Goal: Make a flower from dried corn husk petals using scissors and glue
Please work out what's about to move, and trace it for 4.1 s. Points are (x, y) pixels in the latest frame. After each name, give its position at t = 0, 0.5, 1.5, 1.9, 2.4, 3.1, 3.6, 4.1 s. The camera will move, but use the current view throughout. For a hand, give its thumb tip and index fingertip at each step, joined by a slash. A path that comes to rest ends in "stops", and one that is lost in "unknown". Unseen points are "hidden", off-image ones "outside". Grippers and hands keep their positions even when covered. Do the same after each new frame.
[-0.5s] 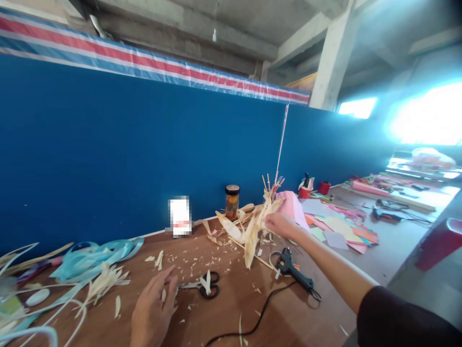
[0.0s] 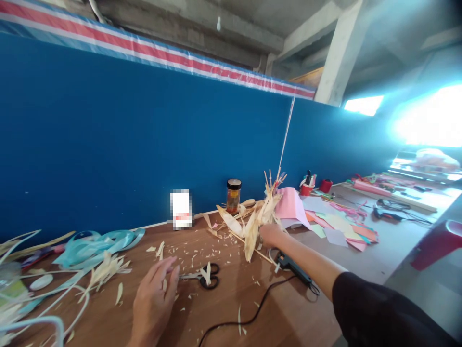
small V-shaped corn husk petal piece: (206, 274) (206, 274) (206, 274) (206, 274) (207, 275) (197, 271) (195, 274) (185, 268)
left hand: (177, 272)/(176, 259) (179, 273)/(178, 260) (175, 273)/(180, 267) (181, 276)/(188, 268) (185, 278)/(192, 270) (195, 278)/(199, 276) (197, 281)/(199, 285) (189, 273)/(190, 274)

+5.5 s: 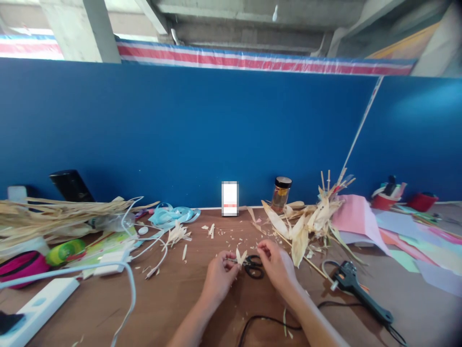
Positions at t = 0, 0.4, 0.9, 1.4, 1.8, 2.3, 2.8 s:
black-handled scissors: (250, 266) (250, 266) (250, 266) (250, 266) (249, 264) (248, 258) (244, 275)
small V-shaped corn husk petal piece: (240, 258) (237, 267) (235, 271) stops
left hand: (239, 265)/(238, 261) (233, 275)/(234, 277) (224, 257)/(227, 256) (227, 257)/(228, 263) (232, 262)/(236, 261) (232, 279)/(237, 283) (232, 276)/(235, 279)
right hand: (261, 250)/(258, 250) (246, 270)/(244, 272) (243, 273)/(243, 272) (260, 246)/(256, 250) (260, 271)/(257, 268) (260, 265)/(257, 264) (252, 278)/(250, 274)

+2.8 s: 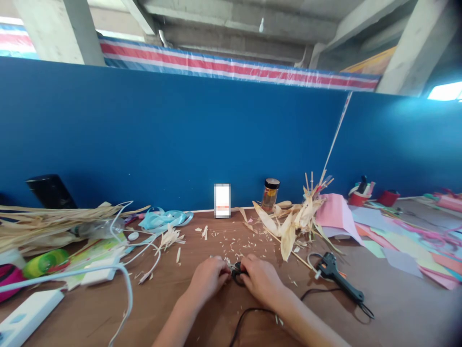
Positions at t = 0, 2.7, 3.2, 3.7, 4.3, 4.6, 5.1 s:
long pale green corn husk: hidden hidden (330, 221) (308, 207) (223, 236) (234, 237) (238, 251)
left hand: (226, 274)/(229, 277) (223, 254)/(220, 241) (223, 254)/(220, 241) (231, 255)/(230, 248) (233, 256)/(231, 257) unknown

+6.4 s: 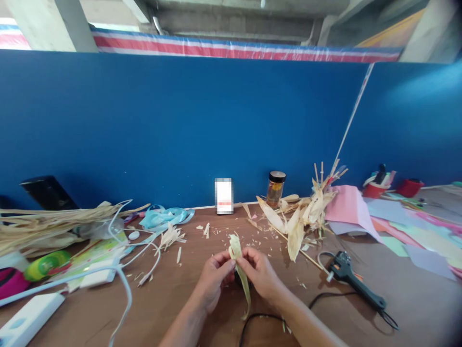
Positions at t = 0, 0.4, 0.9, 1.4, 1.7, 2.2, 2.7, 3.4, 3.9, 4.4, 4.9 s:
long pale green corn husk: (240, 264) (240, 265) (241, 266) (238, 266) (237, 268) (238, 268) (237, 267) (237, 264) (229, 256) (200, 232) (264, 218)
thin corn husk strip: hidden hidden hidden hidden hidden hidden hidden hidden (249, 245) (264, 238) (269, 236)
left hand: (237, 260)/(238, 255) (233, 255)/(233, 256) (235, 256)/(236, 259) (236, 258)/(236, 262) (237, 259)/(238, 263) (237, 260)/(237, 265) (238, 260)/(237, 265) (238, 262)/(237, 270) (231, 254)/(232, 258) (199, 229)/(199, 227) (272, 217)/(266, 222)
right hand: (239, 257)/(238, 263) (240, 256)/(239, 262) (240, 256)/(240, 263) (241, 257)/(240, 264) (240, 258)/(239, 265) (240, 262)/(241, 269) (241, 263)/(242, 268) (243, 261)/(244, 272) (257, 246)/(257, 252) (266, 232)/(265, 239) (271, 236)/(269, 241)

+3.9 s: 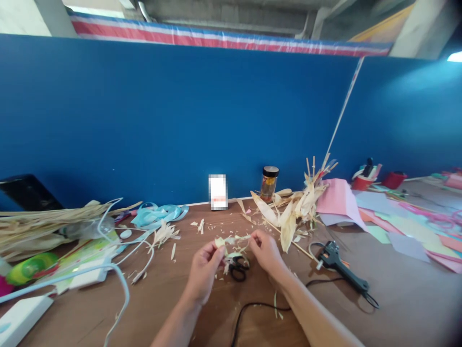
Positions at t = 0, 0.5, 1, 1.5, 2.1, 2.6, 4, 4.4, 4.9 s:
long pale green corn husk: (223, 251) (194, 228) (258, 212) (269, 204) hidden hidden hidden hidden hidden
thin corn husk strip: (243, 239) (258, 232) (263, 229) (268, 225) (239, 265) (237, 271) (233, 270) stops
left hand: (225, 248)/(226, 252) (193, 225)/(193, 223) (266, 211)/(260, 216) (273, 198)/(271, 198) (231, 247)/(235, 248) (224, 255)/(227, 259) (219, 251)/(219, 261) (220, 253)/(217, 253) (216, 251)/(215, 248)
right hand: (251, 240)/(251, 245) (260, 226)/(259, 232) (265, 229)/(262, 234) (266, 228)/(263, 234) (234, 262)/(238, 269) (234, 268)/(238, 275) (230, 271)/(230, 277) (230, 269)/(231, 277) (229, 271)/(231, 281)

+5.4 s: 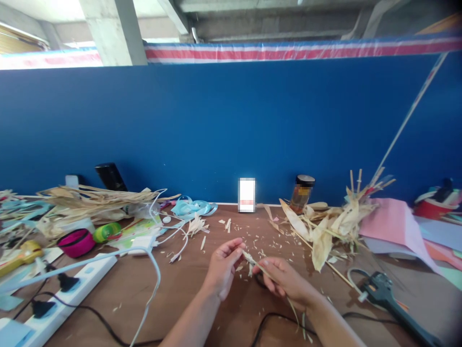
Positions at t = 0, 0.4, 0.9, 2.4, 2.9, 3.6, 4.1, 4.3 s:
thin corn husk strip: (260, 267) (257, 262) (262, 270) (263, 277) (264, 276) (259, 267) stops
left hand: (243, 249)/(241, 241) (235, 241)/(234, 236) (254, 256)/(258, 258) (253, 259)/(251, 268) (254, 257)/(255, 263) (257, 263)/(259, 267) (256, 265)/(253, 274) (255, 258)/(256, 263)
right hand: (262, 259)/(255, 273) (262, 258)/(258, 270) (259, 262)/(255, 275) (257, 273)/(261, 282) (262, 261)/(258, 274) (258, 266)/(260, 278) (256, 275)/(257, 279) (257, 269)/(257, 273)

